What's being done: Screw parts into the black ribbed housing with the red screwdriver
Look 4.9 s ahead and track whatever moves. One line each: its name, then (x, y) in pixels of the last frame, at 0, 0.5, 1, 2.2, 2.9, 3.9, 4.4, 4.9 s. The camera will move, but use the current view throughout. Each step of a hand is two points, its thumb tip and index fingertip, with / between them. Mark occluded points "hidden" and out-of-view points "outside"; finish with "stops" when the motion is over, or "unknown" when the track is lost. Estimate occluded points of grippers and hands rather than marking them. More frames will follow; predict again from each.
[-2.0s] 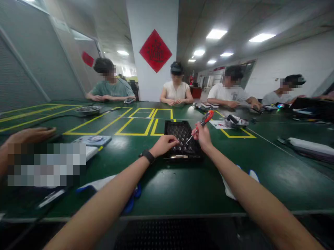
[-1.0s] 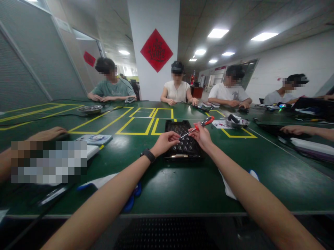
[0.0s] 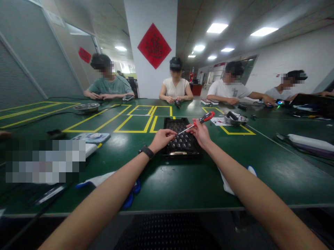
red and black screwdriver: (198, 122) (198, 120) (192, 123) (199, 119) (197, 119) (200, 119) (209, 123) (209, 123)
left hand: (175, 136)/(177, 135) (175, 136)/(177, 136) (174, 135)/(176, 135) (179, 132)/(182, 145) (180, 134)/(182, 147) (180, 134)/(183, 147) (159, 119)/(168, 124) (162, 121)/(164, 128)
right hand: (199, 119)/(194, 120) (197, 119)/(193, 119) (185, 128)/(182, 124) (194, 120)/(192, 125) (192, 121)/(191, 125) (198, 119)/(194, 123) (209, 118)/(205, 122) (210, 119)/(206, 122)

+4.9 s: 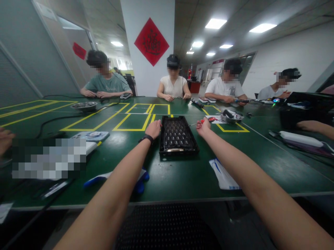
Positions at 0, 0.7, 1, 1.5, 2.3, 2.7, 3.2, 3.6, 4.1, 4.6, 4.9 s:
red and black screwdriver: (205, 122) (192, 116) (192, 119) (191, 116) (187, 116) stops
left hand: (160, 120)/(162, 126) (178, 132)/(179, 135) (164, 134)/(163, 125) (168, 129)/(169, 125) (182, 140)/(181, 140) (182, 140)/(181, 139) (182, 140)/(181, 138) (182, 140)/(183, 141) (183, 140)/(180, 140) stops
right hand: (205, 117)/(202, 121) (192, 113)/(188, 117) (190, 119)/(187, 119) (188, 120)/(186, 115) (185, 122)/(181, 120) (187, 122)/(181, 119) stops

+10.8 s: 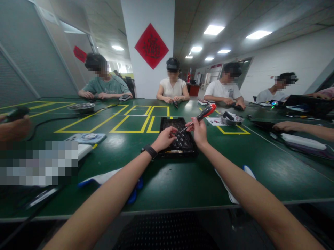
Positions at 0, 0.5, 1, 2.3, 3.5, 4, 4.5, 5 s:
red and black screwdriver: (199, 118) (199, 119) (195, 119) (188, 124) (195, 119) stops
left hand: (177, 138)/(178, 132) (177, 135)/(177, 135) (177, 134)/(176, 135) (176, 134)/(175, 138) (180, 131)/(181, 146) (182, 133)/(181, 148) (182, 134)/(181, 149) (188, 144)/(183, 144)
right hand: (195, 118)/(192, 119) (197, 118)/(194, 119) (191, 122)/(188, 120) (181, 131)/(179, 126) (190, 124)/(189, 124) (189, 125)/(188, 124) (191, 123)/(190, 122) (189, 122)/(189, 122)

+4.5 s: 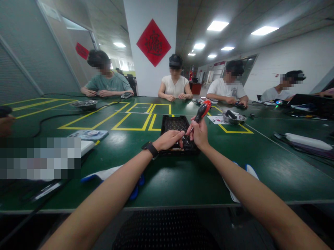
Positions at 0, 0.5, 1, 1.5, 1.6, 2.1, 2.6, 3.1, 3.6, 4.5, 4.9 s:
red and black screwdriver: (199, 117) (199, 116) (199, 115) (197, 115) (195, 115) stops
left hand: (184, 132)/(183, 147) (189, 142)/(185, 142) (189, 137)/(188, 140) (190, 141)/(186, 141) (189, 142)/(185, 143) (188, 142)/(185, 141) stops
right hand: (193, 121)/(192, 120) (191, 120)/(192, 119) (195, 118)/(191, 120) (193, 119)/(190, 120) (191, 119)/(188, 121) (189, 121)/(186, 121) stops

